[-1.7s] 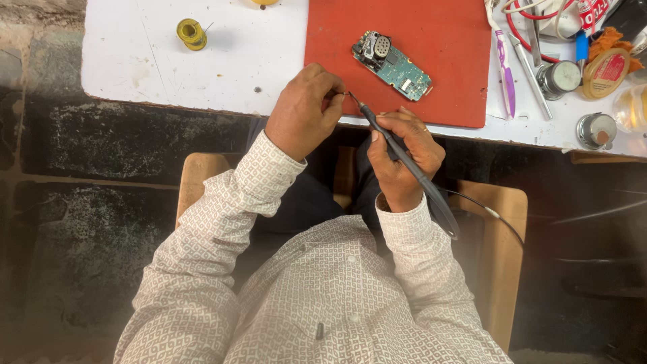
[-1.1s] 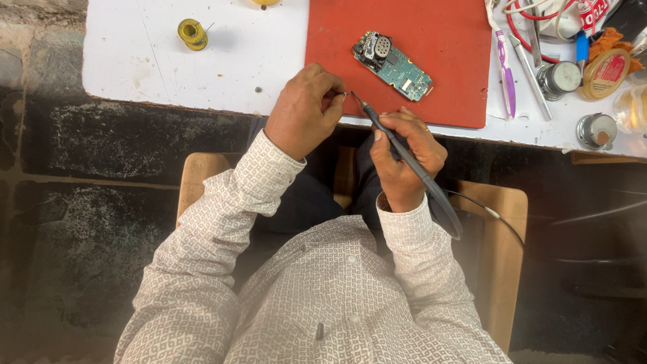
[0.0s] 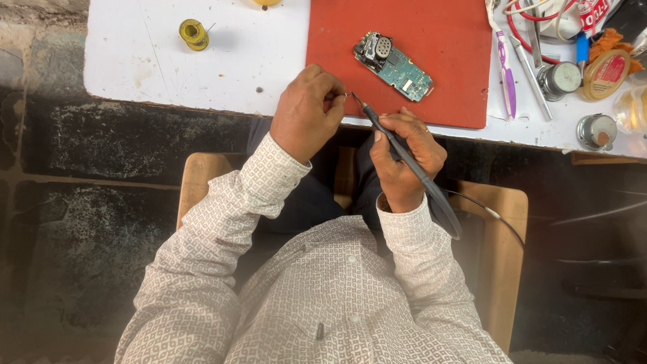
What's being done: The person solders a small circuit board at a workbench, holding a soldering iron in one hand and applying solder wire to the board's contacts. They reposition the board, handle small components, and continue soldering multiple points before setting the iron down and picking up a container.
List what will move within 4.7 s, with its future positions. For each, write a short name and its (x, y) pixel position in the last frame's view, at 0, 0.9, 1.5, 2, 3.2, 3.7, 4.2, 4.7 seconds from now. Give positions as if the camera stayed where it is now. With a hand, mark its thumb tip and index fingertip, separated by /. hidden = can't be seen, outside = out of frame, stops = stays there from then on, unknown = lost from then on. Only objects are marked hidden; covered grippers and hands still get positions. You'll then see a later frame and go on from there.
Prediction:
black soldering iron: (399, 149) (400, 150) (399, 150) (398, 150) (398, 150) (401, 149) (421, 146) (422, 144)
right hand: (379, 130)/(383, 120) (379, 131)/(383, 121) (379, 132)/(382, 121) (379, 131)/(381, 121) (380, 136)/(383, 125) (381, 131)/(385, 120) (399, 125)/(404, 114) (402, 129)/(407, 118)

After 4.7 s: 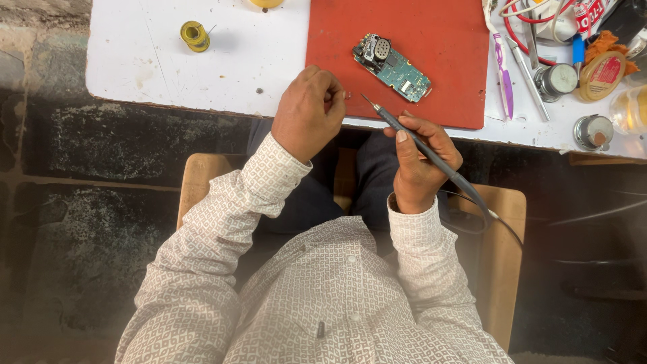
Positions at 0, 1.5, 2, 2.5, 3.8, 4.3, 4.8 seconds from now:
black soldering iron: (421, 145) (432, 130) (408, 153) (399, 152) (397, 154) stops
right hand: (401, 130)/(405, 119) (441, 123)/(424, 120) (388, 135)/(394, 125) (380, 135)/(384, 128) (378, 136)/(383, 129) (379, 138)/(384, 130) (377, 142)/(383, 134)

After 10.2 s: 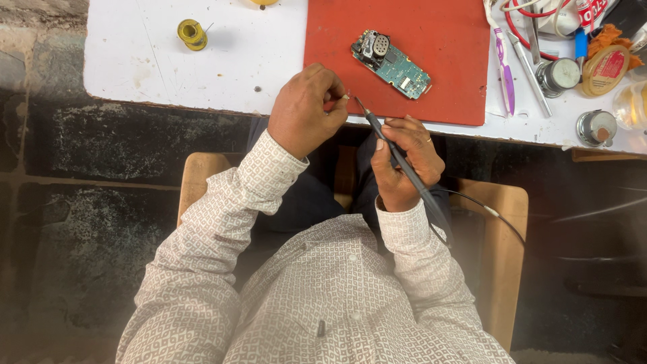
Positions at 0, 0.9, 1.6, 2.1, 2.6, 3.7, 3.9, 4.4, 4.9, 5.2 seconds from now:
black soldering iron: (397, 155) (413, 151) (435, 137) (437, 133) (402, 150) (399, 151) (399, 152) (398, 152) (396, 152) (404, 151)
right hand: (380, 137)/(385, 130) (395, 133)/(396, 123) (430, 127)/(421, 119) (437, 126)/(426, 120) (382, 132)/(386, 124) (381, 135)/(384, 125) (380, 136)/(383, 125) (381, 135)/(383, 126) (379, 136)/(382, 126) (385, 127)/(390, 120)

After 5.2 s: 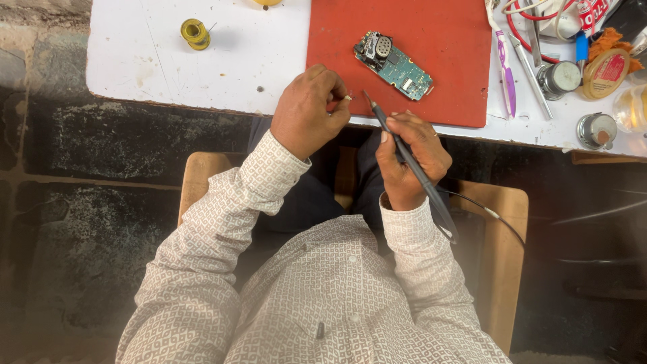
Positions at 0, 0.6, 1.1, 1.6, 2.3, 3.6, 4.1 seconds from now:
black soldering iron: (404, 152) (404, 167) (426, 152) (424, 134) (479, 26) (457, 29) (457, 29)
left hand: (344, 103)/(337, 98) (342, 102)/(337, 98) (342, 100)/(337, 98) (345, 101)/(341, 96) (339, 91)/(342, 85) (334, 95)/(332, 85) (328, 83)/(328, 70)
right hand: (386, 128)/(391, 121) (387, 150)/(393, 139) (418, 141)/(421, 127) (411, 134)/(412, 109) (503, 5)/(473, 8) (547, 94)/(561, 80) (542, 119)/(550, 103)

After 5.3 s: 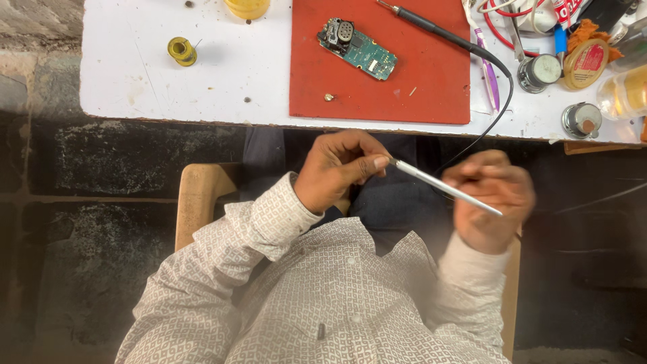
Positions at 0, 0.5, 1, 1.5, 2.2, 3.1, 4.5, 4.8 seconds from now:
tiny metal electronic component: (329, 97) (329, 97) (332, 99) (354, 122) (355, 121) (347, 115) (354, 119) (332, 108)
silver craft knife: (437, 183) (462, 185) (420, 164) (400, 137) (400, 132) (395, 123) (397, 124) (400, 130)
left hand: (383, 162)/(385, 161) (321, 104)/(315, 91) (329, 101)/(324, 99) (350, 125)/(345, 119) (348, 126)/(345, 113) (345, 122)/(339, 105) (347, 123)/(343, 115) (334, 112)/(329, 106)
right hand: (474, 214)/(489, 169) (439, 178)/(440, 163) (395, 151)/(400, 140) (361, 117)/(376, 107) (364, 113)/(378, 103) (356, 109)/(374, 92) (360, 111)/(383, 93) (386, 109)/(391, 96)

